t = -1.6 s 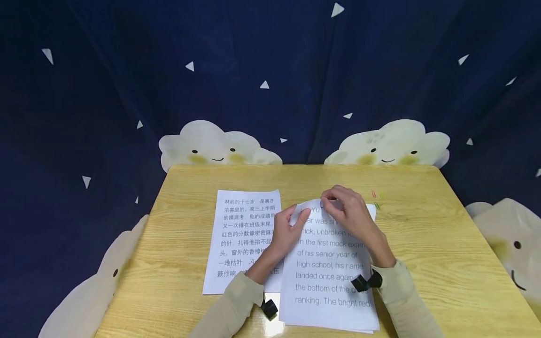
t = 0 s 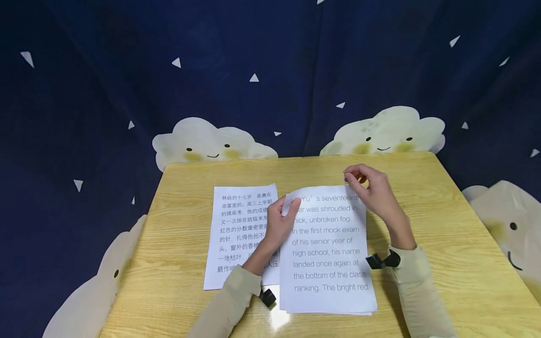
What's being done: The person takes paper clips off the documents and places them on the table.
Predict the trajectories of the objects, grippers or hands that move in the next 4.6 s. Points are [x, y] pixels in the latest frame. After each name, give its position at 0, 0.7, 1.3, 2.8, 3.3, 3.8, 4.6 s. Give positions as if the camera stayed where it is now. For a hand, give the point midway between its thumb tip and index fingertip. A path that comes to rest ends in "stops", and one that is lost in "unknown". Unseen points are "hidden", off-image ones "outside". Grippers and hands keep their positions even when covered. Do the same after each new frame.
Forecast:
small pink paper clip: [346, 179] [355, 178] [361, 177] [373, 180] [382, 176] [390, 179] [386, 186]
right hand: [348, 175] [356, 174] [362, 172] [373, 172] [376, 173] [381, 175] [384, 185]

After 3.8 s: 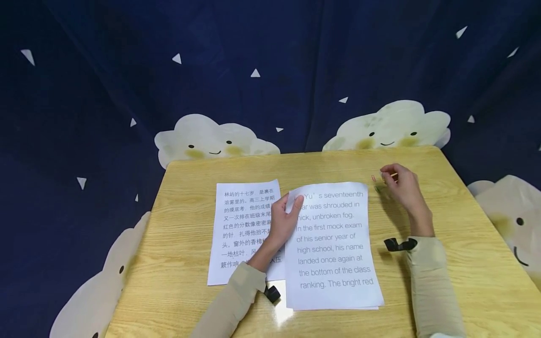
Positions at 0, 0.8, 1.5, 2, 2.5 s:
stack of English-text papers: [331, 245] [330, 245] [330, 245] [329, 244] [328, 233]
small pink paper clip: [393, 175] [390, 182] [388, 186] [386, 187] [392, 183]
left hand: [305, 195] [304, 195] [304, 194] [302, 193] [299, 186]
right hand: [384, 171] [387, 181] stops

